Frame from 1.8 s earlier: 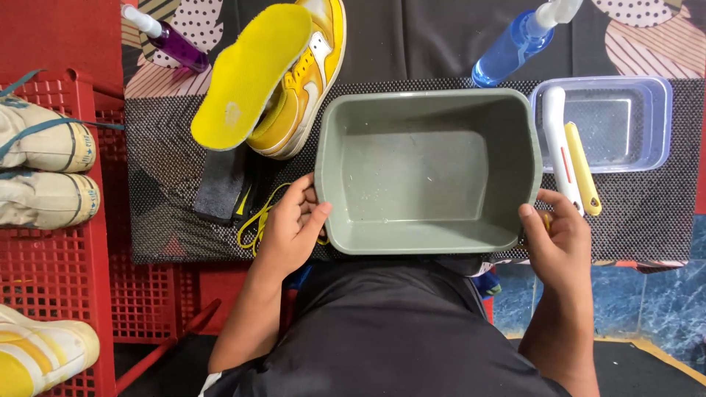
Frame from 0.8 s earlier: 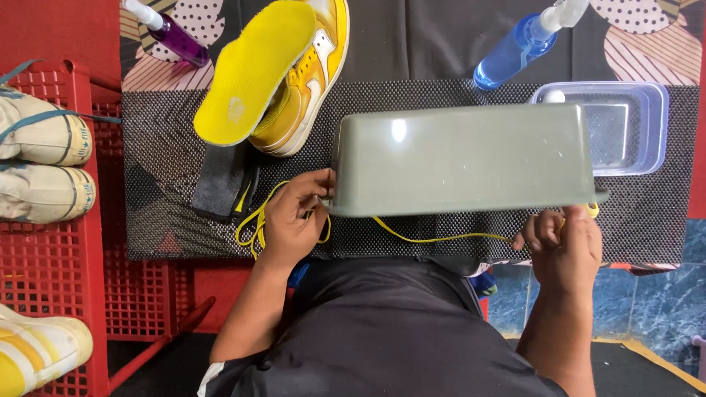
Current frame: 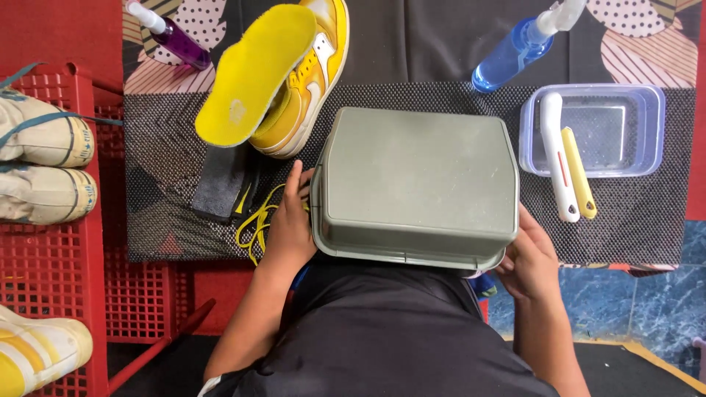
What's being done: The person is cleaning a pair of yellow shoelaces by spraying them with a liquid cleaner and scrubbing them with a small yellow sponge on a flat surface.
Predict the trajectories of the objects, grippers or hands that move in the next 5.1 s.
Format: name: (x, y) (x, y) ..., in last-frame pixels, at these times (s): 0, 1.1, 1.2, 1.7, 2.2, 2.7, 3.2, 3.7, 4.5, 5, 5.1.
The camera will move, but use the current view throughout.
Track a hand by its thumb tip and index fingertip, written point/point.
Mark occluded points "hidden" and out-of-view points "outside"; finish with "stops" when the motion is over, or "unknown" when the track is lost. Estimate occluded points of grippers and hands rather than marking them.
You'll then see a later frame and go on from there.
yellow shoelace: (257, 226) (343, 271) (344, 256) (343, 245) (361, 250) (376, 230) (359, 263) (380, 263) (384, 258) stops
left hand: (335, 214)/(293, 162) (302, 266)/(309, 272) (311, 246)/(320, 250) (267, 232)/(274, 233) (330, 226)/(333, 223) (376, 251)/(367, 246) (415, 223)/(416, 211) (435, 185)/(447, 157) (436, 177)/(453, 147) stops
right hand: (502, 223)/(497, 193) (500, 217)/(512, 189) (505, 224)/(523, 195) (540, 194)/(561, 191) (474, 171)/(500, 136) (451, 173)/(463, 145) (447, 160)/(460, 155) (464, 169)/(468, 163) (445, 190)/(445, 177) (541, 141)/(557, 126) (534, 108)/(581, 46)

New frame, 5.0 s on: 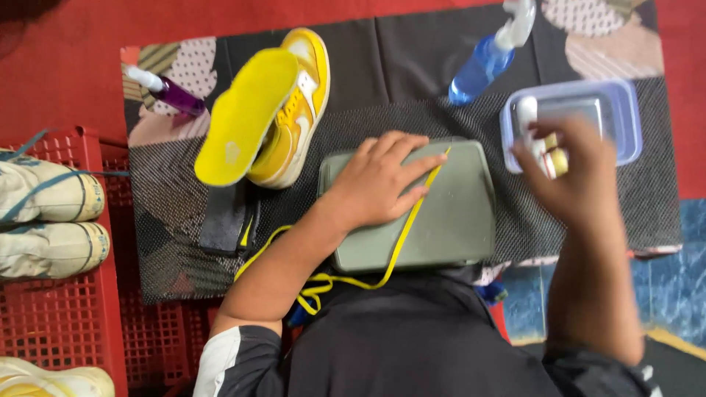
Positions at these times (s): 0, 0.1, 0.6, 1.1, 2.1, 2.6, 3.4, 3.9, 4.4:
blue spray bottle: (487, 63) (487, 63) (492, 60) (534, 216) (529, 240) (526, 237) (519, 235) (556, 89) (498, 54)
left hand: (425, 189)/(442, 157) (427, 189)/(441, 157) (428, 199)/(441, 158) stops
right hand: (517, 145)/(530, 129) (506, 115)/(539, 56) (483, 64)/(505, 29) (516, 216)/(501, 158) (479, 210)/(465, 198) (476, 207)/(462, 201) (473, 203)/(468, 215) (577, 67)/(609, 18) (497, 32)/(521, 20)

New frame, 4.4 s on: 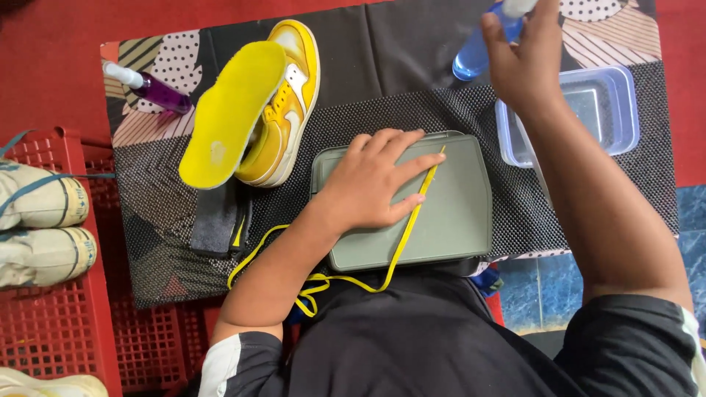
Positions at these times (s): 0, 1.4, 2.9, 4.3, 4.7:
small yellow brush: hidden (577, 150) (574, 156) (603, 162) (463, 179)
left hand: (422, 197)/(440, 156) (422, 214)/(441, 152) (417, 202)/(439, 152) (416, 205)/(445, 149) (417, 212)/(446, 149)
right hand: (489, 16)/(514, 2) (584, 175)/(593, 157) (585, 180)/(588, 161) (617, 186)/(622, 170) (489, 195)/(482, 179)

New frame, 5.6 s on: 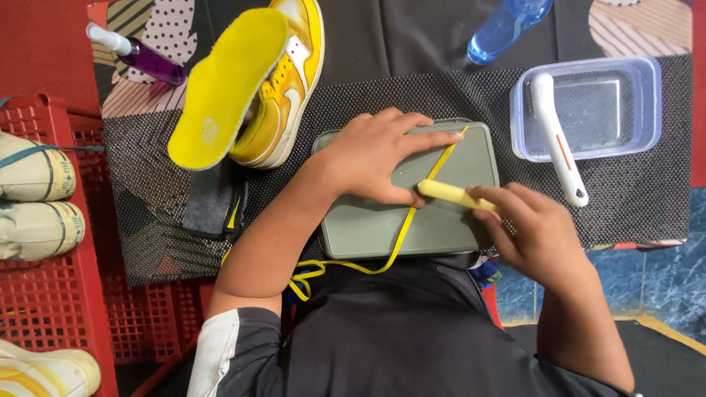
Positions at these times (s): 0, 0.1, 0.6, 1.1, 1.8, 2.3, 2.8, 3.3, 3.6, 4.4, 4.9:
small yellow brush: (455, 195) (473, 171) (472, 167) (473, 168) (472, 166) (460, 174) (462, 169) (449, 184) (448, 185) (473, 157) (473, 154)
left hand: (422, 204)/(458, 137) (422, 205)/(459, 136) (420, 206)/(459, 135) (419, 211)/(458, 136) (462, 135)/(459, 129) (466, 118)/(452, 118) stops
right hand: (481, 212)/(475, 192) (498, 190)/(493, 171) (501, 186)/(494, 166) (499, 185)/(493, 167) (498, 183)/(491, 165) (484, 193)/(481, 173) (489, 188)/(484, 168) (474, 202)/(468, 179) (475, 203)/(467, 181) (495, 179)/(491, 157) (500, 172)/(493, 153)

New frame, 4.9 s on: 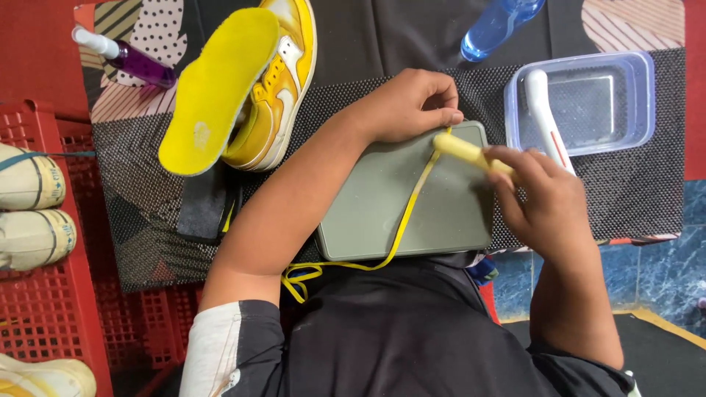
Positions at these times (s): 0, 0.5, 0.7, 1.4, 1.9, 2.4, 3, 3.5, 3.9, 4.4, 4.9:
small yellow brush: (470, 154) (457, 169) (452, 178) (467, 154) (471, 153) (453, 192) (453, 183) (457, 169) (452, 187) (457, 170) (468, 149)
left hand: (459, 117)/(448, 119) (459, 114)/(448, 116) (460, 111)/(448, 113) (460, 109)/(448, 113) (458, 106)/(447, 110) (459, 102)/(448, 107) (460, 100)/(447, 104) (460, 98)/(446, 103) stops
right hand: (497, 172)/(490, 153) (487, 186)/(480, 166) (477, 194)/(469, 173) (492, 172)/(485, 151) (494, 171)/(489, 153) (483, 203)/(468, 184) (483, 196)/(472, 177) (483, 186)/(477, 163) (481, 199)/(468, 180) (481, 186)/(473, 166) (493, 169)/(484, 147)

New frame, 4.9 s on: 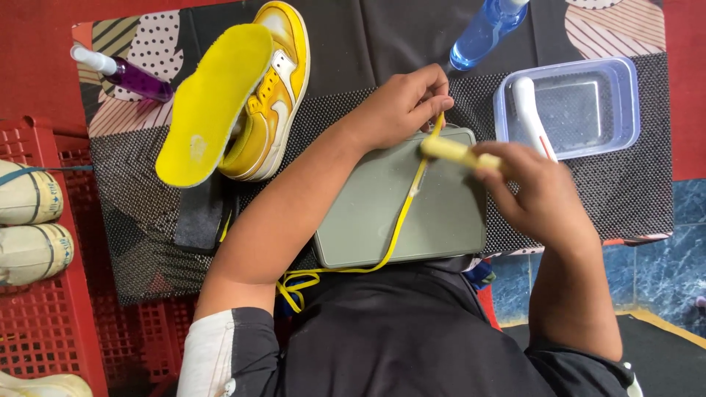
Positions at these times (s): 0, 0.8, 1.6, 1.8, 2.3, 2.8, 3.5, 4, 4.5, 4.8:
small yellow brush: (459, 154) (461, 157) (449, 182) (462, 154) (454, 174) (449, 179) (450, 166) (436, 186) (455, 150) (457, 155)
left hand: (451, 101)/(438, 105) (446, 128)/(452, 83) (449, 117)/(454, 75) (452, 117)/(455, 78) (452, 117)/(456, 80) (451, 118)/(448, 85) (451, 115)/(448, 87) stops
right hand: (484, 173)/(475, 152) (483, 173)/(476, 154) (478, 193)/(463, 175) (490, 172)/(478, 152) (484, 186)/(471, 167) (473, 194)/(462, 173) (479, 181)/(469, 164) (459, 197)/(447, 179) (479, 164)/(472, 149) (479, 168)/(472, 151)

